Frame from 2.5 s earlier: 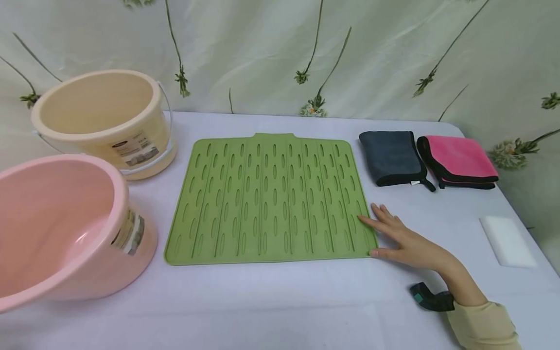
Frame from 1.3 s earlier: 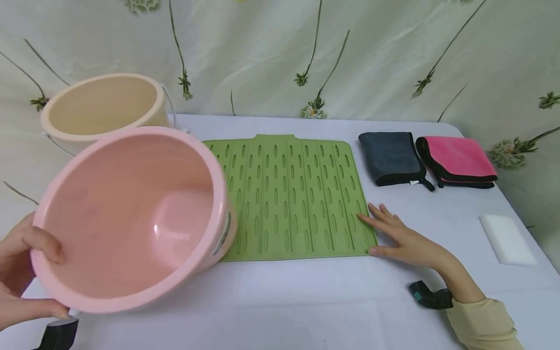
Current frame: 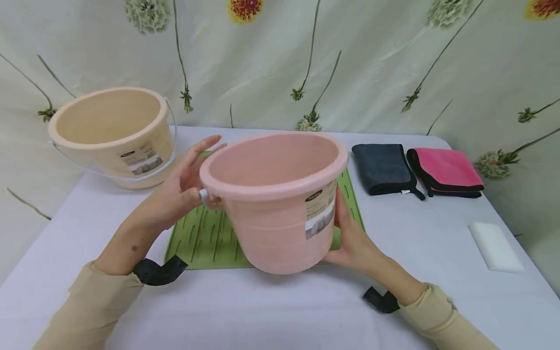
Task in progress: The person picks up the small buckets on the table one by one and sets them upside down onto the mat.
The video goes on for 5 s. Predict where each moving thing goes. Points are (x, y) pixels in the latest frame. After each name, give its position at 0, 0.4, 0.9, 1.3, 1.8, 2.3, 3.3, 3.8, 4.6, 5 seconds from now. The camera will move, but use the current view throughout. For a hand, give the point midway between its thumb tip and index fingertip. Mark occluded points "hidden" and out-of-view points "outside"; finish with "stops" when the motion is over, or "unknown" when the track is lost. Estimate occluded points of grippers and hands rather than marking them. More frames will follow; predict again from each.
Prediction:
pink plastic bucket: (277, 201) (305, 178) (299, 158) (293, 175) (322, 153) (328, 155) (316, 148) stops
left hand: (203, 163) (234, 178) (247, 182) (237, 162) (274, 134) (290, 137) (250, 169) (117, 149) (79, 145) (77, 148)
right hand: (315, 221) (320, 205) (323, 209) (301, 211) (330, 147) (341, 138) (349, 173) (326, 252) stops

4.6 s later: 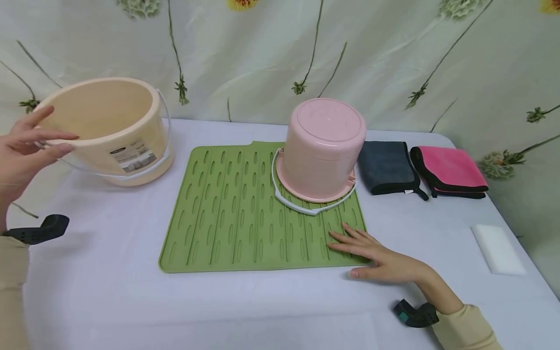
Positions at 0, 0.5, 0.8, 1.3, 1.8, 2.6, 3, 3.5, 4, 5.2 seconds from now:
cream plastic bucket: (107, 131) (101, 130) (101, 129) (120, 119) (190, 142) (242, 191) (248, 202) (261, 181) (238, 171) (187, 199)
left hand: (65, 140) (63, 143) (66, 143) (79, 139) (130, 159) (158, 210) (163, 199) (198, 234) (196, 211) (152, 200)
right hand: (328, 259) (327, 259) (328, 258) (328, 257) (327, 254) (293, 227) (299, 225) (313, 203) (289, 200) (230, 203)

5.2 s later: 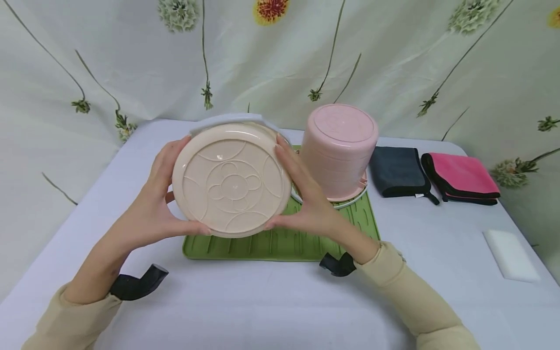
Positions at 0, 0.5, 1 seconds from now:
cream plastic bucket: (232, 179) (228, 155) hidden
left hand: (191, 187) (190, 140) unknown
right hand: (261, 189) (245, 150) unknown

